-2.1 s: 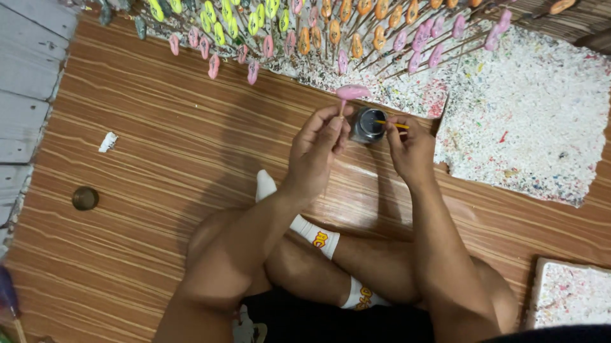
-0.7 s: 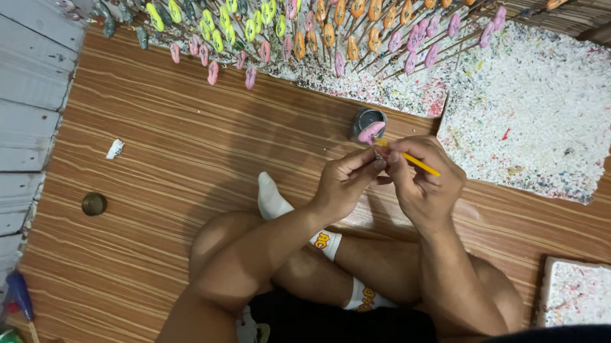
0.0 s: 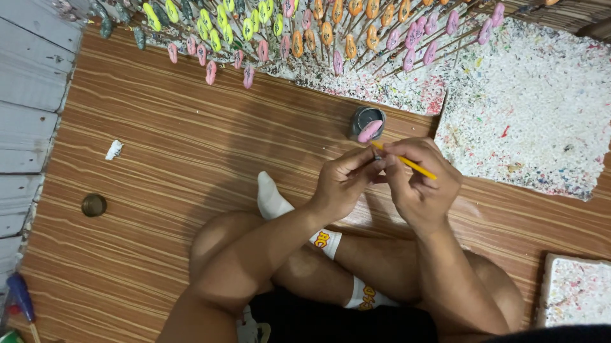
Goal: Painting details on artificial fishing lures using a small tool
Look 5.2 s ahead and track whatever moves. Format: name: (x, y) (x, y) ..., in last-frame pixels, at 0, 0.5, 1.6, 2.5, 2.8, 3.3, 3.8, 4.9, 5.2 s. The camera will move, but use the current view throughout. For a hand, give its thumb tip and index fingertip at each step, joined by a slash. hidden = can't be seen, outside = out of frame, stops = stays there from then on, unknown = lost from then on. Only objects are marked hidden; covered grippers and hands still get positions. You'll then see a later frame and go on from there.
thin yellow paintbrush: (405, 160) (437, 143) (422, 150) (402, 161) (418, 162) (386, 169) (401, 187) (525, 40) (535, 13)
pink lure on a stick: (369, 131) (360, 116) (354, 127) (363, 137) (366, 138) (369, 134) (370, 120) outside outside
left hand: (385, 164)/(387, 148) (368, 150)/(374, 137) (370, 154)/(376, 139) (383, 163)/(386, 148) (386, 162)/(387, 146) (382, 165)/(386, 155) (378, 155)/(370, 142) (388, 107)/(383, 81) (386, 107)/(381, 80)
right hand: (387, 153)/(388, 150) (432, 134)/(422, 131) (418, 146)/(410, 136) (388, 152)/(388, 150) (405, 151)/(401, 149) (377, 162)/(375, 159) (378, 183)/(382, 175) (514, 27)/(522, 25) outside

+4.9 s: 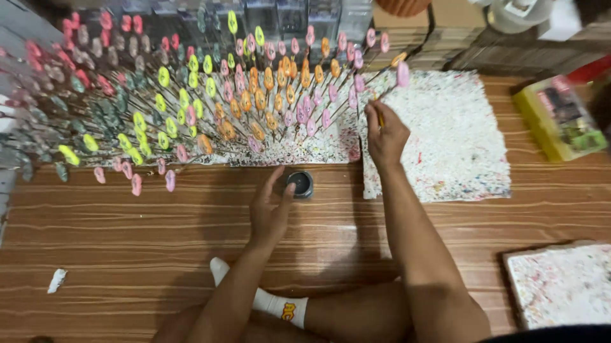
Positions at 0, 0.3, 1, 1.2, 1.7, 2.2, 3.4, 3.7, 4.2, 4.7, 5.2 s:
thin yellow paintbrush: (379, 112) (378, 94) (368, 93) (366, 92) (361, 92) (362, 107) (347, 219) (381, 200) (377, 184) (381, 201) (534, 296)
pink lure on a stick: (403, 73) (406, 59) (386, 60) (382, 57) (374, 58) (370, 63) stops
left hand: (293, 188)/(283, 168) (293, 187)/(283, 167) (293, 186)/(280, 166) (294, 186)/(282, 165) (294, 187)/(282, 168) (294, 187)/(281, 165) (307, 238)/(303, 218) (311, 244)/(307, 223) (311, 238)/(308, 219) (317, 235)/(313, 217) (435, 252)/(434, 228)
right hand: (367, 106)/(372, 103) (366, 84)/(367, 82) (361, 83)/(357, 81) (357, 81)/(355, 80) (352, 86)/(350, 83) (352, 103)/(351, 100) (347, 221)/(345, 217) (379, 205)/(381, 200) (368, 187)/(370, 183) (378, 199)/(376, 199) (538, 294)/(526, 286)

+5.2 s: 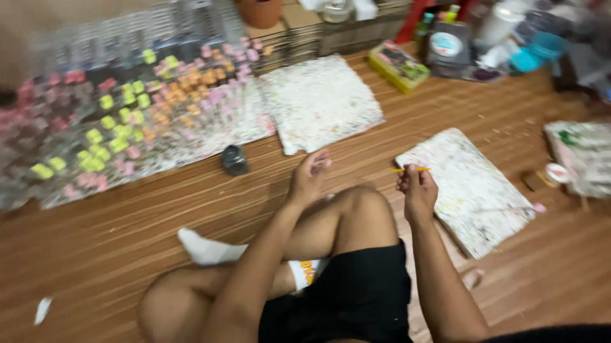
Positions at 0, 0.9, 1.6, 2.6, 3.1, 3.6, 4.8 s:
thin yellow paintbrush: (411, 170) (475, 218) (345, 155) (220, 149) (218, 157) (223, 134) (202, 138)
pink lure on a stick: (538, 208) (516, 216) (373, 136) (125, 124) (129, 129) (155, 136) (177, 149)
left hand: (330, 164)/(325, 150) (415, 175)/(413, 161) (292, 163)/(287, 149) (155, 155)/(167, 146) (159, 157)/(167, 149) (173, 161)/(184, 155) (188, 167)/(200, 162)
right hand: (411, 166)/(405, 166) (485, 212)/(484, 209) (338, 156)/(333, 155) (217, 150)/(217, 152) (219, 161)/(216, 159) (223, 131)/(221, 131) (191, 145)/(191, 147)

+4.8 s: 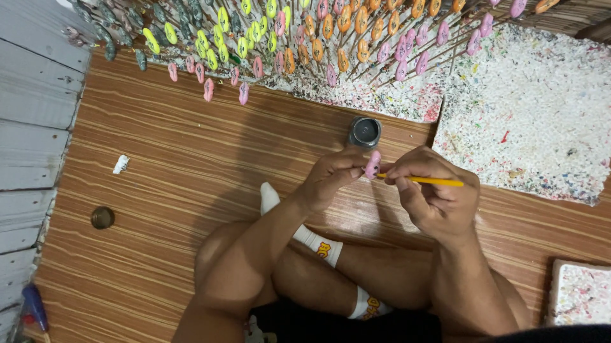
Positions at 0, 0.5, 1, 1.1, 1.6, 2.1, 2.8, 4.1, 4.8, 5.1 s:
thin yellow paintbrush: (420, 179) (424, 174) (427, 176) (428, 176) (427, 175) (431, 180) (420, 189) (401, 133) (404, 162) (407, 165)
pink lure on a stick: (372, 165) (374, 166) (373, 169) (374, 170) (373, 174) (373, 171) (372, 167) (350, 114) (365, 143) (366, 144)
left hand: (360, 174)/(377, 174) (361, 175)/(377, 177) (361, 177)/(376, 177) (360, 178)/(375, 177) (359, 180)/(374, 180) (359, 179)/(373, 181) (357, 176)/(374, 175) (344, 147)/(353, 134) (378, 170)/(382, 156) (379, 171)/(383, 156)
right hand: (397, 177)/(394, 177) (403, 169)/(398, 170) (404, 170)/(400, 172) (405, 170)/(401, 172) (404, 172)/(401, 172) (408, 173)/(403, 172) (397, 182)/(392, 181) (404, 130)/(399, 130) (389, 159)/(390, 156) (392, 159)/(391, 157)

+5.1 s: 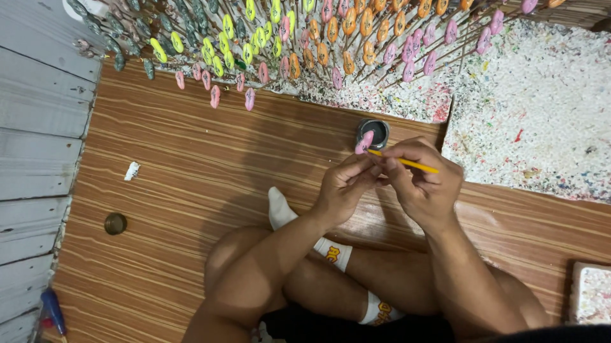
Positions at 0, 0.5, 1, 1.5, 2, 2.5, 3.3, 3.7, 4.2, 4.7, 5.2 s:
thin yellow paintbrush: (404, 162) (414, 153) (403, 169) (399, 130) (391, 132) (403, 162) (393, 167) (407, 158) (390, 168) (412, 169) (406, 197)
pink lure on a stick: (364, 143) (366, 143) (366, 142) (338, 114) (335, 112) (356, 145) (357, 149) (358, 150) (356, 147) (352, 141) (376, 141)
left hand: (378, 170)/(381, 155) (379, 170)/(385, 158) (384, 172)/(388, 165) (341, 144)/(350, 138) (335, 143)/(347, 126) (379, 161)/(383, 154) (380, 172)/(385, 171) (381, 167)/(387, 172) (379, 169)/(384, 169) (375, 154)/(381, 151) (385, 169)/(381, 160)
right hand: (389, 157)/(388, 155) (404, 151)/(400, 148) (388, 163)/(388, 162) (397, 130)/(396, 128) (388, 135)/(387, 129) (398, 156)/(386, 152) (380, 161)/(377, 159) (394, 152)/(389, 151) (377, 161)/(375, 160) (396, 160)/(390, 156) (384, 188)/(389, 182)

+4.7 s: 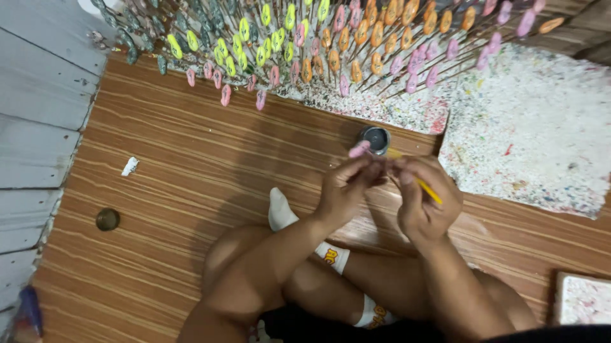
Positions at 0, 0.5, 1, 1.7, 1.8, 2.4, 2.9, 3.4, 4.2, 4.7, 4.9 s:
thin yellow paintbrush: (418, 180) (408, 208) (452, 171) (489, 82) (489, 75) (486, 69) (480, 67) (455, 93) (427, 136) (476, 174) (571, 249)
pink lure on a stick: (359, 150) (382, 155) (471, 125) (542, 54) (540, 48) (526, 36) (515, 37) (509, 39) stops
left hand: (381, 164)/(386, 162) (390, 179)/(386, 170) (379, 160)/(378, 147) (376, 127)/(372, 104) (377, 127)/(373, 105) (375, 125)/(372, 105) (377, 124)/(375, 105) (377, 128)/(375, 106) (376, 139)/(376, 119) (394, 162)/(398, 141) (440, 195)/(445, 171)
right hand: (403, 170)/(397, 166) (387, 198)/(391, 192) (435, 157)/(439, 153) (481, 71)/(485, 70) (482, 65)/(485, 65) (478, 54)/(482, 51) (473, 56)/(475, 52) (459, 78)/(444, 84) (430, 127)/(423, 124) (468, 170)/(467, 160) (565, 240)/(562, 224)

